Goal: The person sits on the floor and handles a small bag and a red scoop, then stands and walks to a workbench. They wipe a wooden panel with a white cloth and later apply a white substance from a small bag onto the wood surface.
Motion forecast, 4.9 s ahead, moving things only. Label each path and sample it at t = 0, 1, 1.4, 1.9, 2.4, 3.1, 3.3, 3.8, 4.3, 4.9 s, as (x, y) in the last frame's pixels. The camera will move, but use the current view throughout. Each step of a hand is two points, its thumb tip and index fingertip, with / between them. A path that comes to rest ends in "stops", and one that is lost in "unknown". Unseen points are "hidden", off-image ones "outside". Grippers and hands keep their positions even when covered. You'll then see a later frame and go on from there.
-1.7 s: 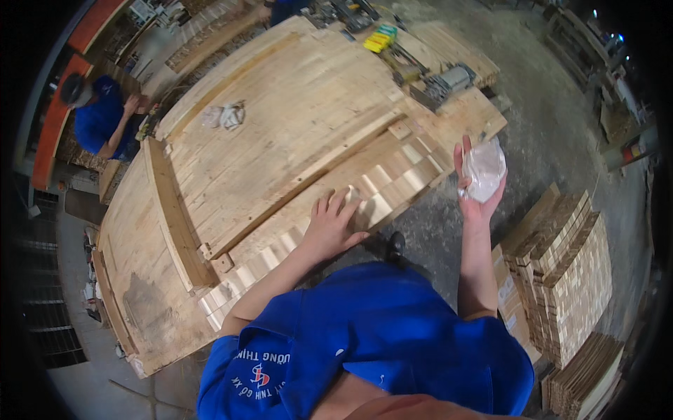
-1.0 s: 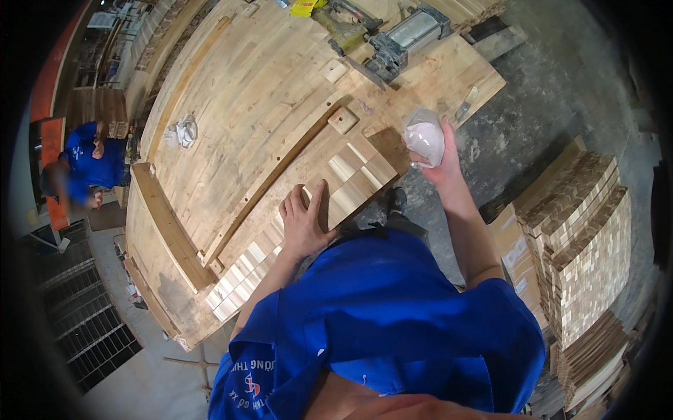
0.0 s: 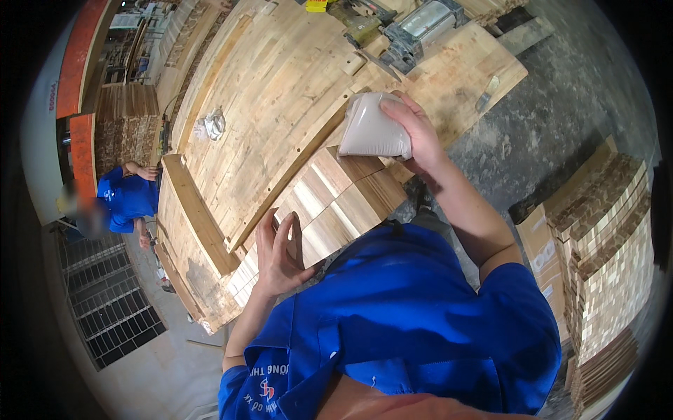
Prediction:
small plastic bag of white glue: (374, 127) (399, 144) (395, 155) (402, 162) (427, 155) (416, 128) (301, 179) (202, 266) (223, 294) (245, 296)
curved striped wooden rail: (302, 247) (297, 248) (291, 240) (287, 237) (291, 238) (292, 247) (277, 267) (282, 261) (286, 268) (294, 264)
curved striped wooden rail: (284, 215) (277, 220) (273, 214) (270, 214) (274, 217) (276, 233) (261, 253) (266, 250) (273, 259) (277, 254)
left hand: (316, 265)/(289, 215) (313, 271)/(275, 217) (308, 260)/(274, 212) (306, 255)/(271, 211) (316, 246)/(286, 198) (341, 227)/(315, 186) (303, 266)/(275, 238) (288, 264)/(266, 240) (288, 273)/(276, 268) (290, 269)/(279, 265)
right hand: (384, 103)/(376, 98) (410, 123)/(405, 117) (410, 134)/(405, 127) (417, 138)/(412, 134) (444, 137)/(435, 129) (427, 102)/(389, 100) (296, 156)/(275, 167) (186, 257)/(195, 267) (215, 298)/(221, 290) (243, 302)/(246, 293)

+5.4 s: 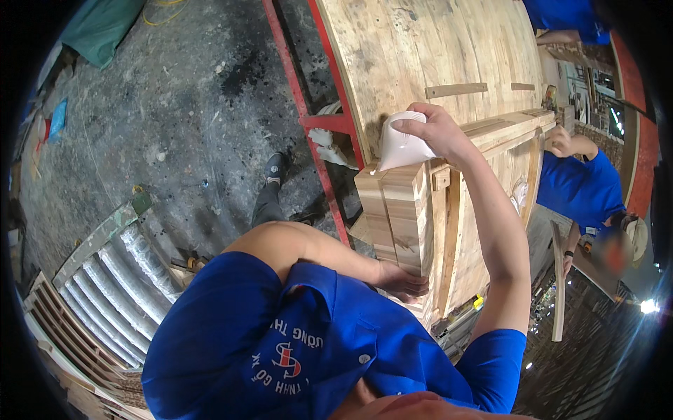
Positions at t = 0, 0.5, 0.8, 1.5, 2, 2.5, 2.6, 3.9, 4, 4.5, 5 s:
small plastic bag of white glue: (404, 141) (425, 142) (434, 139) (455, 158) (471, 320) (410, 360) (407, 356) (416, 345) stops
curved striped wooden rail: (394, 259) (395, 261) (394, 264) (393, 268) (417, 266) (415, 285) (412, 284) (398, 265) (401, 263) (404, 263) (411, 250)
curved striped wooden rail: (416, 254) (417, 256) (418, 261) (426, 273) (470, 302) (441, 300) (437, 297) (458, 310) (457, 303) (494, 302) (542, 275)
left hand: (406, 292)/(421, 297) (405, 290)/(419, 297) (406, 293)/(417, 295) (400, 297)/(416, 297) (408, 269)/(438, 267) (403, 260)/(438, 257) (404, 259)/(438, 255) (386, 270)/(414, 276) (386, 271)/(415, 275) (397, 271)/(415, 268) (404, 282)/(418, 263)
right hand: (398, 126)/(401, 123) (416, 123)/(417, 121) (426, 121)/(430, 118) (455, 127)/(453, 120) (476, 317)/(479, 305) (410, 361)/(419, 354) (408, 357)/(416, 351) (420, 292)/(442, 281) (420, 286)/(439, 274) (470, 309)/(488, 302) (523, 290)/(534, 288)

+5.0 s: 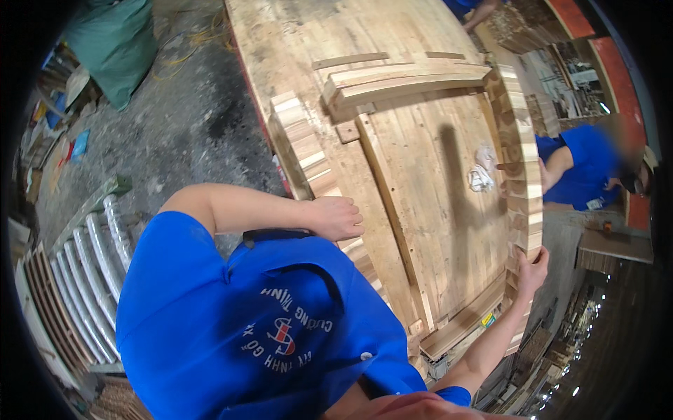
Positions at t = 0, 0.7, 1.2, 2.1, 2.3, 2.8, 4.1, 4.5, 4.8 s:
curved striped wooden rail: (334, 210) (333, 207) (348, 213) (384, 219) (383, 216) (384, 212) (383, 210) (381, 209) (371, 224)
curved striped wooden rail: (525, 199) (519, 169) stops
left hand: (337, 255)/(348, 228) (332, 243)/(352, 225) (346, 262)/(363, 236) (384, 248)/(401, 223) (385, 249)/(402, 223) (383, 245)/(399, 218) (380, 241)/(396, 214) (381, 237)/(397, 212) (378, 225)/(396, 202)
right hand: (521, 250)/(538, 245) (490, 245)/(498, 235) (373, 332)/(398, 321) (407, 322)/(430, 311) (408, 321)/(431, 310) (407, 316)/(429, 306) (403, 312)/(426, 302) (404, 310)/(426, 299) (405, 301)/(424, 289)

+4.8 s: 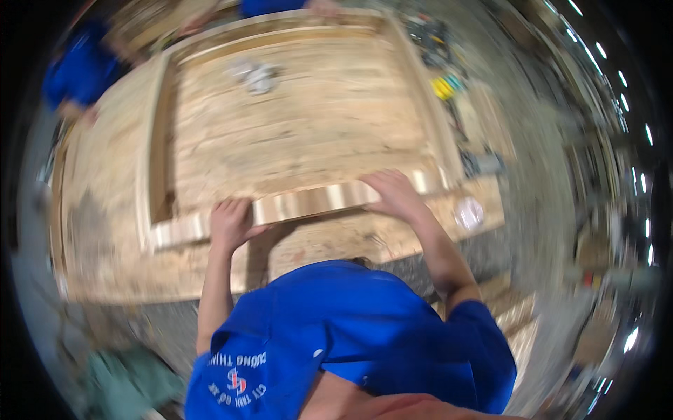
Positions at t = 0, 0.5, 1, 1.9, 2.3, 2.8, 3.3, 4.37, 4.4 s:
small plastic bag of white glue: (469, 213) (469, 213) (469, 213) (469, 213) (477, 209) (413, 200) (290, 169) (282, 173) (283, 173)
curved striped wooden rail: (294, 205) (312, 192) (317, 179) (284, 198) stops
left hand: (270, 225)/(249, 202) (271, 218)/(250, 192) (259, 214)/(242, 190) (300, 287)/(295, 280) (272, 293)/(268, 289) (231, 308)/(230, 305) (218, 277)/(229, 278) (220, 270)/(221, 271) (219, 269)/(221, 271)
right hand: (369, 204)/(363, 178) (366, 201)/(364, 173) (380, 201)/(388, 182) (471, 212)/(470, 211) (489, 206)/(485, 197) (442, 189)/(428, 166) (322, 150)/(292, 141) (303, 153)/(277, 152) (304, 152)/(278, 151)

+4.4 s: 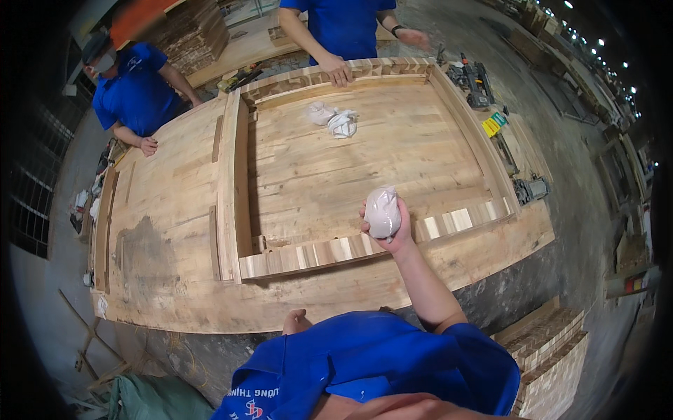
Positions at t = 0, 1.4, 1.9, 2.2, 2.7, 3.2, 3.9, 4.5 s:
small plastic bag of white glue: (383, 212) (382, 211) (382, 211) (382, 211) (383, 211) (376, 211) (389, 208) (351, 224)
left hand: (302, 310)/(304, 311) (303, 307)/(307, 309) (303, 308)/(306, 310) (306, 308)/(308, 311) (305, 307)/(311, 312) (303, 307)/(306, 310) (254, 326)/(260, 329) (240, 318)/(249, 317)

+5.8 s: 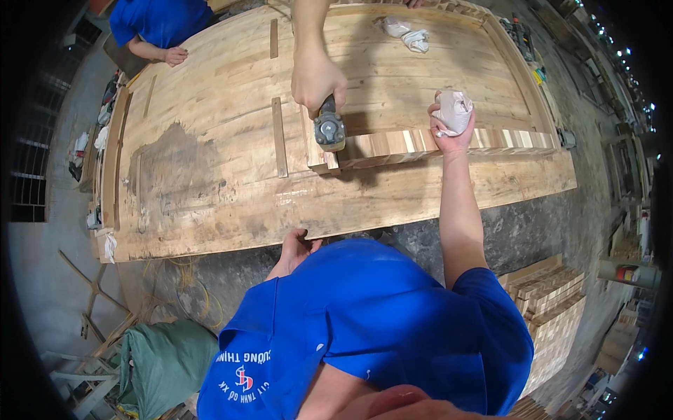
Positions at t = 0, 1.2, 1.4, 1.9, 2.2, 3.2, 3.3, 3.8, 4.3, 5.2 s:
small plastic bag of white glue: (453, 111) (435, 78) (398, 27) outside outside (318, 1) (319, 4) (330, 36) (340, 85) (379, 137)
left hand: (304, 228)/(312, 230) (291, 224)/(304, 223) (291, 225)/(301, 227) unknown
right hand: (473, 104)/(451, 90) (455, 63)/(436, 59) (413, 10)/(395, 12) outside outside outside (313, 3)/outside (323, 31)/(336, 24) (335, 80)/(351, 74) (379, 131)/(393, 129)

